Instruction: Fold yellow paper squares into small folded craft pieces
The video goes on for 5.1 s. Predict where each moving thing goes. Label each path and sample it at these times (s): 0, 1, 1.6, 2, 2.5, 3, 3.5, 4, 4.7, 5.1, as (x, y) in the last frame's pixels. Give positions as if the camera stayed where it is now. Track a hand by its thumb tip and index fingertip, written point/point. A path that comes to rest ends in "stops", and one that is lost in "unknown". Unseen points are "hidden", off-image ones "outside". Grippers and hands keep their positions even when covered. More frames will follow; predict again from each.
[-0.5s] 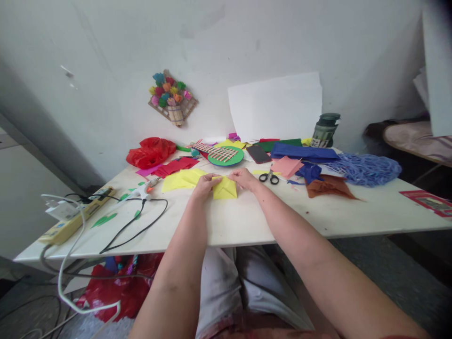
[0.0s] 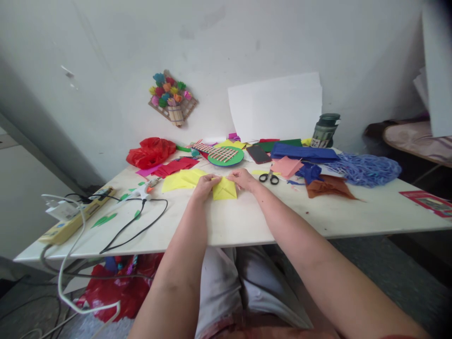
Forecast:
folded yellow paper: (225, 189) (224, 188) (225, 179) (223, 179) (224, 178) (223, 179) (223, 180) stops
left hand: (222, 178)/(221, 180) (221, 175)/(218, 181) (218, 174)/(216, 166) (221, 179)/(216, 168) (219, 177)/(218, 178) stops

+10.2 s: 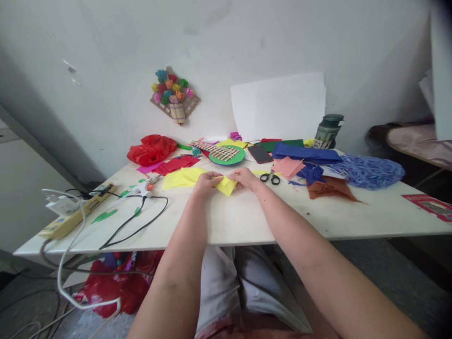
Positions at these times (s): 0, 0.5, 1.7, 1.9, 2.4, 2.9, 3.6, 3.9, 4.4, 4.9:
folded yellow paper: (226, 186) (225, 183) (227, 179) (226, 181) (227, 183) (224, 180) (223, 177) (221, 175) (220, 174) (224, 176)
left hand: (222, 178)/(222, 177) (216, 171)/(215, 177) (224, 179)/(226, 177) (225, 179)/(228, 178) (225, 181)/(228, 179) (223, 177)/(222, 176) (222, 176)/(221, 174) (219, 174)/(216, 173) (219, 173)/(215, 172) (225, 177)/(224, 175)

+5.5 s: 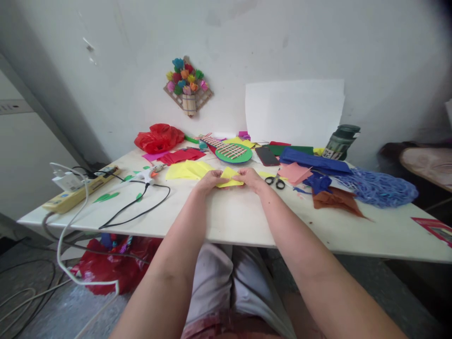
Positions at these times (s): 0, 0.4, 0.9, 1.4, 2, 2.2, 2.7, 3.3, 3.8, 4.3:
left hand: (230, 181)/(229, 178) (229, 179)/(228, 177) (228, 178)/(228, 175) (227, 176)/(231, 175) (229, 177)/(231, 176) (229, 178)/(230, 176) (227, 176)/(228, 171) (226, 177)/(228, 173) (226, 175)/(228, 174) (226, 173)/(225, 177)

